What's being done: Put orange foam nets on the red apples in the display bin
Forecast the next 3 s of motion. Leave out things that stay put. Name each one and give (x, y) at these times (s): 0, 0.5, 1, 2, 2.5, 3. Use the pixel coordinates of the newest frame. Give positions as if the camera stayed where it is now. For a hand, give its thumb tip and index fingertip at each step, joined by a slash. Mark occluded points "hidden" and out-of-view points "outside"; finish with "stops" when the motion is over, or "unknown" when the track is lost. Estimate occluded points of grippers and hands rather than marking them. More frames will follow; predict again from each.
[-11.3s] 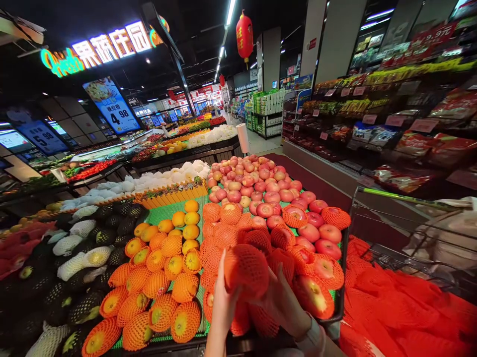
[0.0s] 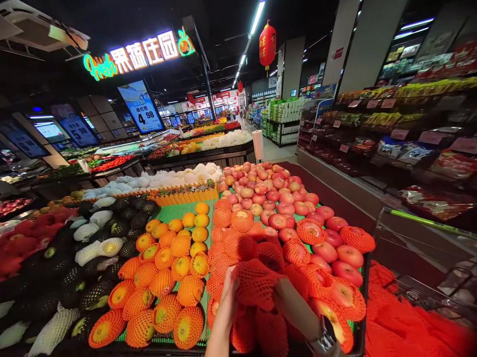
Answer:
orange foam net: hidden (255, 284) (264, 279) (275, 279) (262, 282) (248, 284)

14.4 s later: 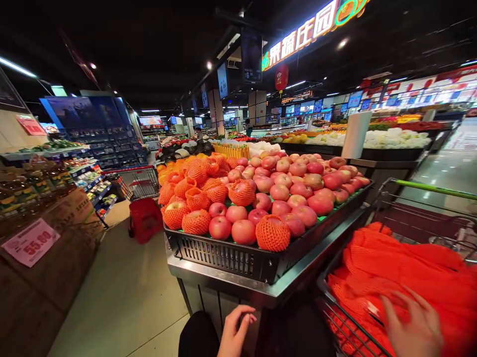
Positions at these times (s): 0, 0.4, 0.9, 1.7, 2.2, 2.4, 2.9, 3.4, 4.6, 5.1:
orange foam net: hidden (267, 287) (251, 288) (250, 295) (203, 273) (196, 271) (204, 279) (220, 290) (222, 302) (267, 283)
red apple: (220, 228) (220, 228) (220, 228) (220, 228) (220, 228) (216, 228) (225, 214) (235, 261) (225, 290) (267, 281)
left hand: (248, 312)/(255, 314) (255, 301)/(245, 285) (219, 291)/(218, 300) (242, 300)/(242, 287) (195, 270)/(196, 260) (185, 292)/(189, 259) (196, 271)/(200, 264) (226, 296)/(219, 281) (236, 310)/(229, 294) (233, 321)/(238, 304)
right hand: (377, 297)/(384, 297) (281, 297)/(280, 296) (283, 301)/(276, 301) (262, 303)/(249, 271) (222, 236)/(213, 233) (213, 229)/(216, 215) (214, 222)/(227, 201) (235, 274)/(236, 248) (268, 284)/(262, 273) (277, 290)/(271, 265)

